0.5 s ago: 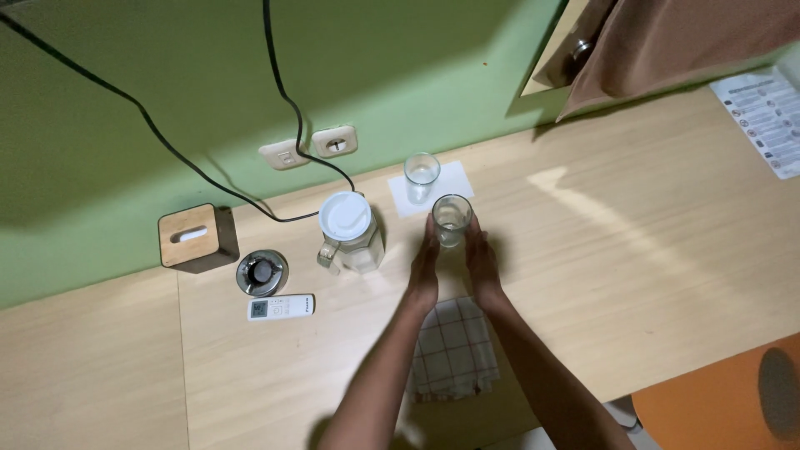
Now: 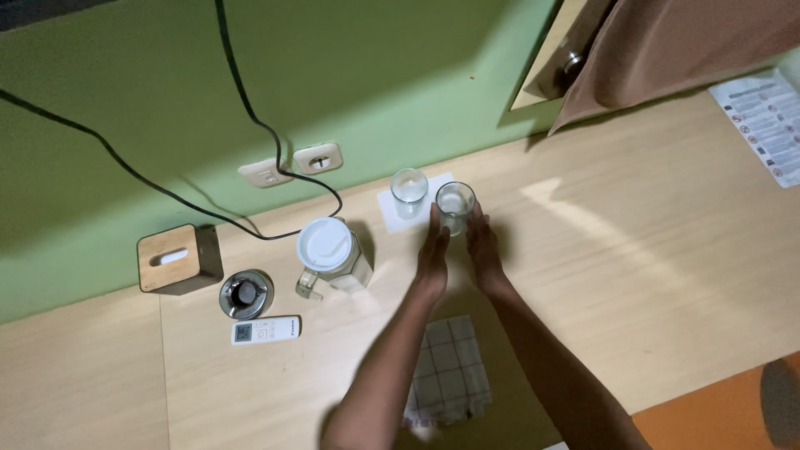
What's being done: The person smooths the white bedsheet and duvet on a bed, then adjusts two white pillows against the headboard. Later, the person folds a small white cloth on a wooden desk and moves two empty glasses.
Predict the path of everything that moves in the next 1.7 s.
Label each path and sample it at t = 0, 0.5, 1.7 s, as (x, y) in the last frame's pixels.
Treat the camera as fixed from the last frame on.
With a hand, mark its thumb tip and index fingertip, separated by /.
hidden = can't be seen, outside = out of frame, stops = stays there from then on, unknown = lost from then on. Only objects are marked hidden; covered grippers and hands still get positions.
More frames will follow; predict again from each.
clear drinking glass: (454, 207) (432, 162) (494, 237)
left hand: (445, 227)/(431, 204) (429, 183)/(410, 162) (365, 390)/(359, 354)
right hand: (485, 218)/(473, 203) (457, 178)/(448, 166) (459, 333)/(435, 296)

